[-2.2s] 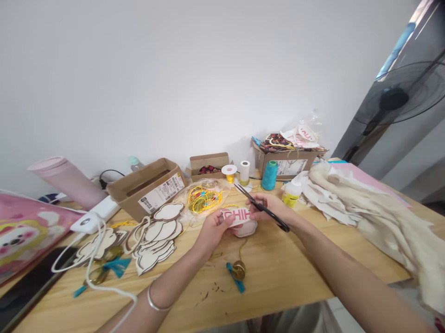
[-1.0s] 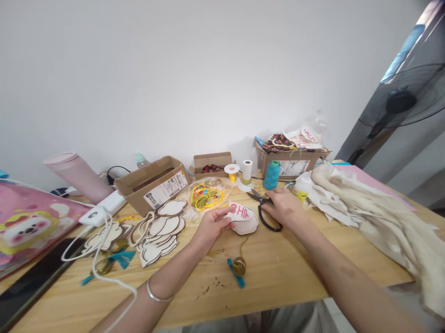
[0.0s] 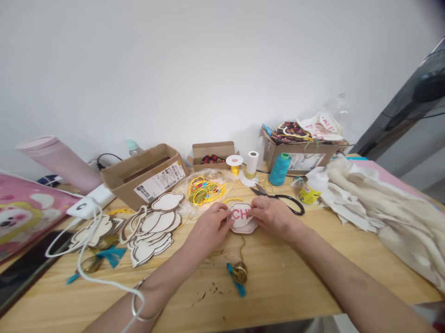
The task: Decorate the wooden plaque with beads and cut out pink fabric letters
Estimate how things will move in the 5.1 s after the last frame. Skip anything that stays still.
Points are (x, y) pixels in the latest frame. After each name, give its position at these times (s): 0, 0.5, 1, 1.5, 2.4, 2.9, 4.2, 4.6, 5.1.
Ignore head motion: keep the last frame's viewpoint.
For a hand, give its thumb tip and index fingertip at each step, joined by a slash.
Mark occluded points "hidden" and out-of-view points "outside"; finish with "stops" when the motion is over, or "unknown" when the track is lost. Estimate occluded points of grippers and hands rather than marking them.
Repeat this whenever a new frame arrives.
black scissors: (273, 196) (273, 196) (273, 196) (273, 196) (273, 196) (273, 196) (311, 237) (310, 249) (319, 249)
white fabric piece with pink letters: (241, 215) (244, 213) (245, 216) (247, 216) (249, 216) (245, 219) (235, 199) (267, 202) (280, 212)
left hand: (233, 219)/(236, 220) (247, 247)/(253, 222) (247, 247)/(245, 234) (244, 252)/(245, 231) (243, 250)/(247, 235) (243, 230)/(246, 213) (245, 201)/(243, 198) (282, 208)/(273, 210) (297, 216)/(285, 220)
right hand: (253, 215)/(249, 216) (258, 214)/(252, 218) (265, 217)/(256, 221) (266, 217)/(258, 222) (270, 213)/(261, 218) (263, 210)/(254, 215) (295, 236)/(285, 228) (286, 245)/(284, 236) (296, 241)/(295, 245)

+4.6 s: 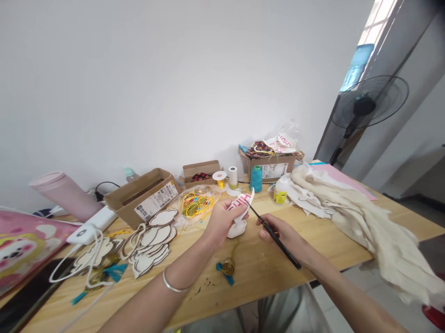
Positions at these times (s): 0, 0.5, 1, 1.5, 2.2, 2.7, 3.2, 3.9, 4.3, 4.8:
black scissors: (271, 232) (279, 232) (287, 230) (288, 227) (290, 212) (261, 210) (259, 209) (246, 197) (245, 206) (243, 214)
white fabric piece with pink letters: (241, 203) (251, 210) (256, 210) (263, 210) (254, 211) (238, 211) (237, 212) (222, 210) (223, 210) (215, 206)
left hand: (250, 205)/(246, 209) (261, 210)/(256, 215) (267, 207)/(263, 214) (274, 210)/(268, 216) (266, 212)/(260, 208) (247, 211)/(249, 213) (247, 211)/(244, 215) (231, 211)/(226, 200) (233, 208)/(235, 211) (223, 201)/(224, 203)
right hand: (255, 232)/(257, 229) (264, 230)/(267, 235) (272, 230)/(275, 234) (273, 224)/(279, 232) (277, 209)/(279, 213) (248, 211)/(253, 205) (247, 213)/(249, 205) (235, 199)/(238, 192) (232, 208)/(235, 202) (232, 213)/(232, 217)

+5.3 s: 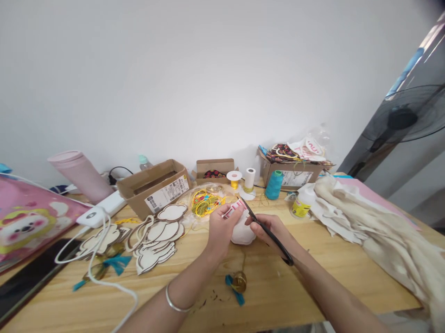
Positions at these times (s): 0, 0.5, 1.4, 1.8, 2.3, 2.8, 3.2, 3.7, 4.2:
black scissors: (266, 230) (263, 230) (276, 217) (272, 217) (276, 209) (275, 210) (278, 206) (277, 218) (272, 229)
white fabric piece with pink letters: (233, 209) (231, 209) (239, 214) (247, 224) (252, 211) (251, 213) (242, 212) (237, 205) (240, 207)
left hand: (242, 206)/(242, 210) (241, 206)/(240, 211) (250, 212)/(248, 217) (262, 231)/(254, 225) (255, 219)/(243, 208) (258, 219)/(251, 209) (253, 216)/(249, 209) (247, 211)/(243, 200) (250, 211)/(246, 200)
right hand: (249, 225)/(248, 231) (247, 225)/(252, 234) (266, 205)/(265, 213) (257, 219)/(260, 214) (262, 211)/(267, 204) (261, 210)/(266, 204) (270, 202)/(270, 199) (261, 213)/(260, 217) (254, 225)/(257, 233)

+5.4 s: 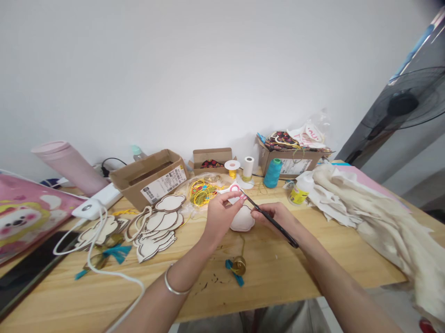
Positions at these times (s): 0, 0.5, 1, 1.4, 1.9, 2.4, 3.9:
black scissors: (268, 217) (269, 216) (281, 228) (280, 220) (294, 232) (283, 235) (277, 237)
white fabric piece with pink letters: (234, 193) (235, 194) (243, 202) (243, 203) (243, 205) (247, 206) (248, 208)
left hand: (247, 199)/(244, 194) (247, 199)/(244, 194) (257, 208)/(252, 203) (253, 210)/(252, 203) (254, 211)/(251, 205) (258, 216)/(257, 209) (259, 216)/(257, 205)
right hand: (250, 214)/(254, 223) (251, 211)/(258, 223) (264, 224)/(281, 236) (274, 222)/(277, 212) (277, 227)/(278, 226) (270, 237)/(274, 233) (266, 236)/(270, 240)

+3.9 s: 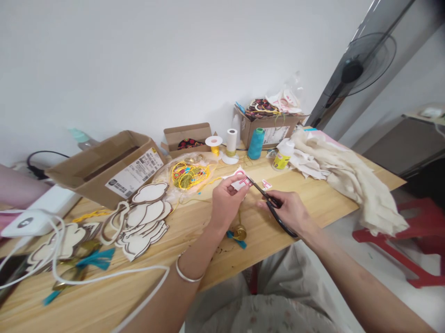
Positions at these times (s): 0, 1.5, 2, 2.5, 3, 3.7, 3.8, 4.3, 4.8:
left hand: (251, 185)/(246, 176) (247, 182)/(239, 171) (247, 183)/(238, 169) (247, 184)/(239, 170) (247, 183)/(238, 170) (246, 183)/(238, 171) (247, 183)/(239, 170) (241, 178)/(229, 167) (241, 178)/(233, 172)
right hand: (259, 202)/(262, 205) (252, 200)/(261, 201) (249, 196)/(257, 201) (249, 195)/(262, 203) (249, 195)/(265, 203) (249, 195)/(266, 204) (249, 195)/(267, 204) (252, 197)/(269, 206) (249, 199)/(266, 207)

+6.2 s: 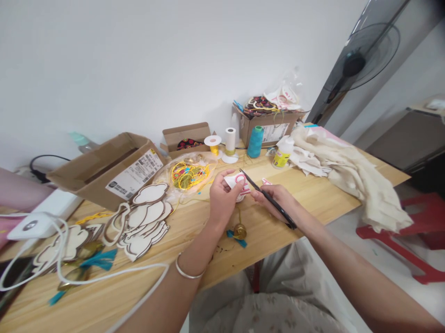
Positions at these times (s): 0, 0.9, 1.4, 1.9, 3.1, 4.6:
black scissors: (266, 196) (269, 197) (283, 192) (287, 192) (268, 167) (259, 172)
white fabric piece with pink letters: (237, 182) (238, 183) (245, 178) (240, 177) (232, 178) (232, 178)
left hand: (245, 180)/(235, 171) (246, 180)/(235, 171) (247, 181)/(235, 170) (236, 175)/(238, 178) (230, 173)/(233, 175) (220, 168)/(232, 172)
right hand: (247, 194)/(266, 203) (251, 194)/(268, 203) (269, 186)/(274, 200) (282, 185)/(279, 201) (256, 165)/(259, 163) (250, 174)/(251, 169)

